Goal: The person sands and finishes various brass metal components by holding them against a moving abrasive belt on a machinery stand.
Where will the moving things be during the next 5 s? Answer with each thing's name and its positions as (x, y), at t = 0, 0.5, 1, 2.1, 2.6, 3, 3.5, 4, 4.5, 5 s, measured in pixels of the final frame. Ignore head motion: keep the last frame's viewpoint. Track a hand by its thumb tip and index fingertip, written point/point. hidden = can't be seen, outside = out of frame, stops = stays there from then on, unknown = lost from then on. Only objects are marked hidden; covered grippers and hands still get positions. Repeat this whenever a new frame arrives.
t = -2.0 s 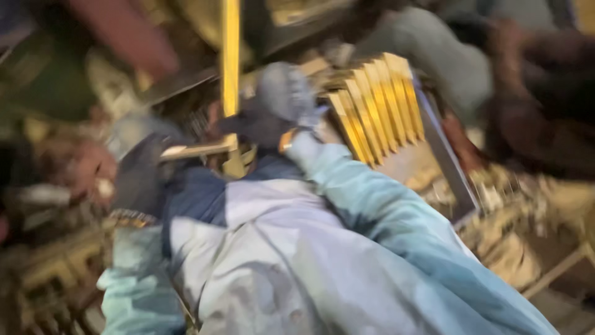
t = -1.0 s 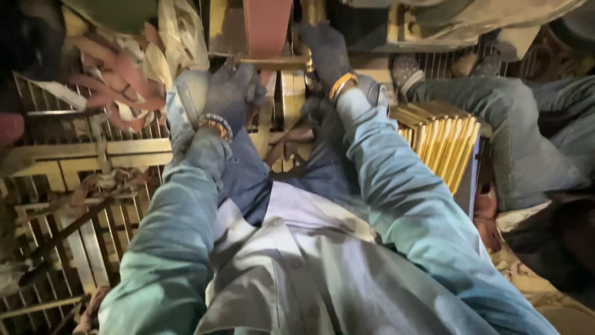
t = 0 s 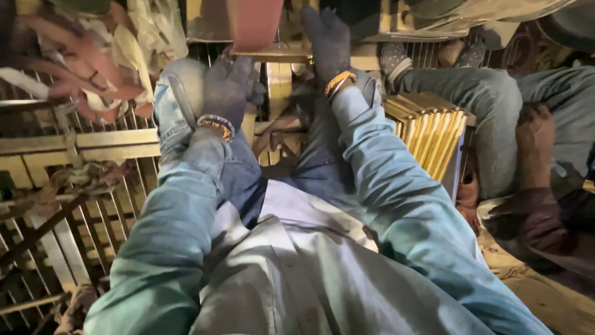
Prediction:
L-shaped brass spout: (293, 56) (269, 61) (289, 93) outside outside outside outside outside outside outside
left hand: (245, 55)/(250, 58) (216, 64)/(218, 64) (236, 92)/(239, 94) (209, 0)/outside unknown
right hand: (305, 16)/(303, 15) (297, 22)/(284, 29) (298, 61)/(295, 53) outside outside unknown

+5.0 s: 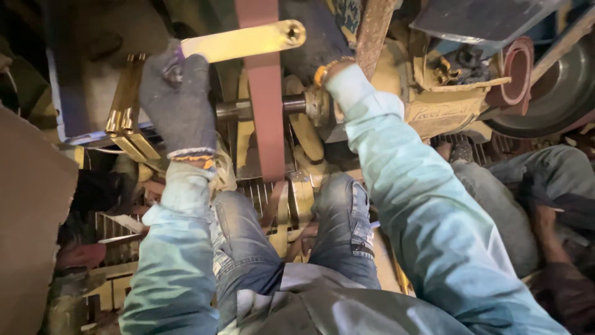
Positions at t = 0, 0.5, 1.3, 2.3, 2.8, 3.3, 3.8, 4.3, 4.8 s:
L-shaped brass spout: (274, 37) (273, 42) (288, 45) (295, 54) (292, 63) (320, 107) (292, 210) (305, 207) (287, 189)
left hand: (195, 55)/(182, 61) (198, 61)/(188, 67) (219, 34)/(203, 32) (223, 56)/(210, 54) (215, 68)/(209, 64) (244, 117)/(223, 103) (196, 165)/(207, 146) (241, 168)/(234, 149) (257, 203)/(255, 186)
right hand: (282, 26)/(286, 10) (283, 23)/(286, 7) (284, 31)/(284, 17) (299, 24)/(298, 11) (302, 26)/(302, 14) (313, 54)/(307, 47) (295, 242)/(278, 232) (320, 224)/(315, 202) (315, 184)/(309, 179)

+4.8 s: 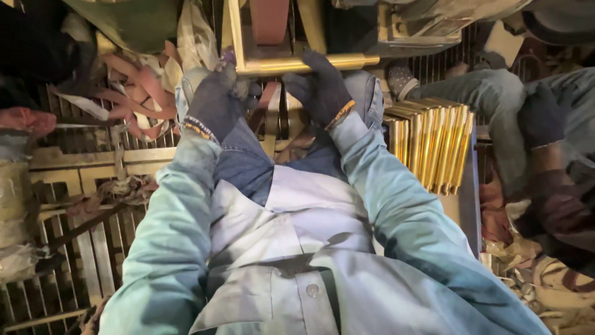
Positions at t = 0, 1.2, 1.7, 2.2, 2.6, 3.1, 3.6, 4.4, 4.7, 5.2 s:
L-shaped brass spout: (279, 66) (273, 57) (273, 58) (273, 63) (280, 76) (287, 73) (259, 65) (270, 64) (330, 114) (291, 93)
left hand: (238, 76)/(237, 53) (230, 51)/(242, 58) (229, 57)/(247, 64) (236, 62)/(251, 69) (219, 95)/(226, 72) (246, 96)/(242, 74) (232, 73)/(236, 76) (269, 107)/(268, 93) (284, 138)/(297, 109) (262, 89)/(269, 71)
right hand: (314, 65)/(307, 59) (283, 70)/(295, 42) (284, 62)/(293, 43) (288, 68)/(291, 44) (307, 65)/(291, 60) (301, 64)/(294, 66) (265, 71)/(275, 46) (277, 112)/(281, 94) (278, 117)/(279, 100) (292, 118)/(289, 99)

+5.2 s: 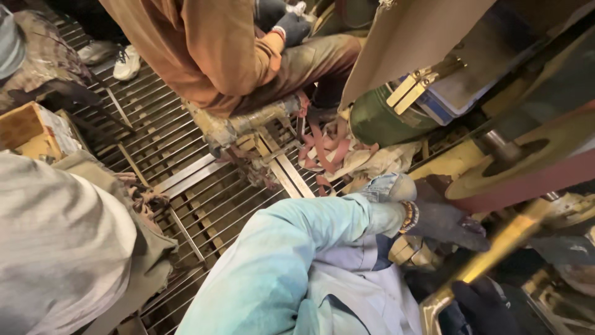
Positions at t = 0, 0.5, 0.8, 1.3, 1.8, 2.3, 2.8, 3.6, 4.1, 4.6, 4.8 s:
L-shaped brass spout: (479, 263) (449, 249) (454, 243) (446, 221) (451, 211) (459, 206) (460, 206) (472, 206) (465, 209) (459, 201) (455, 202)
left hand: (485, 247)/(491, 241) (437, 198)/(433, 212) (447, 209)/(450, 216) (457, 208)/(454, 214) (450, 205)/(453, 205) (467, 193)/(469, 200) (471, 201)/(474, 200) (475, 203)/(477, 205) (463, 212)/(475, 212) (468, 196)/(472, 197) (466, 195)/(468, 201)
right hand: (460, 275)/(472, 263) (448, 284)/(459, 270) (458, 281)/(462, 272) (439, 267)/(440, 249) (478, 247)/(460, 234) (488, 239)/(481, 228) (489, 241)/(479, 231) (488, 269)/(504, 252) (469, 248)/(484, 239) (494, 237)/(483, 234) (480, 241)/(472, 233)

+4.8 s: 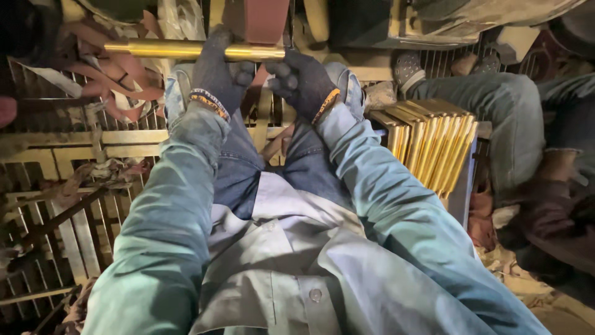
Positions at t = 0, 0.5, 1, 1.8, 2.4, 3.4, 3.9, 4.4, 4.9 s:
L-shaped brass spout: (223, 52) (230, 84) (231, 93) outside hidden hidden hidden hidden hidden
L-shaped brass spout: (391, 137) (391, 137) (391, 137) (391, 137) (391, 137) (358, 168) (401, 160) (329, 119) (307, 69)
left hand: (223, 32)/(233, 34) (257, 87)/(262, 80) (275, 123)/(259, 89) outside (217, 44)/(215, 14) (236, 120)/(244, 106) (320, 122)/(323, 115) (275, 105)/(290, 104) (263, 61)/(271, 64)
right hand: (277, 64)/(267, 63) (341, 47)/(315, 64) (341, 65)/(324, 66) (260, 111)/(256, 100) (290, 89)/(281, 81) (344, 146)/(352, 148) (370, 136)/(382, 114) (337, 101)/(337, 81) (317, 70)/(327, 42)

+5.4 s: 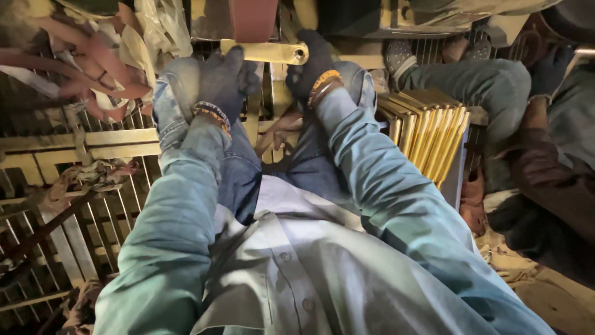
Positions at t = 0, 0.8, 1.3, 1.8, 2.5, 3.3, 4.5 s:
L-shaped brass spout: (279, 53) (276, 48) (282, 55) (298, 69) (352, 99) (310, 120) (311, 85)
left hand: (239, 51)/(244, 58) (238, 45)/(247, 57) (242, 47)/(244, 57) (253, 59)/(260, 64) (264, 85)/(267, 76) (259, 70)/(266, 71) (247, 64)/(258, 66)
right hand: (293, 69)/(301, 34) (284, 57)/(280, 36) (296, 66)/(303, 32) (304, 80)/(309, 61) (322, 111)/(322, 97) (291, 131)/(285, 114) (298, 102)/(293, 89)

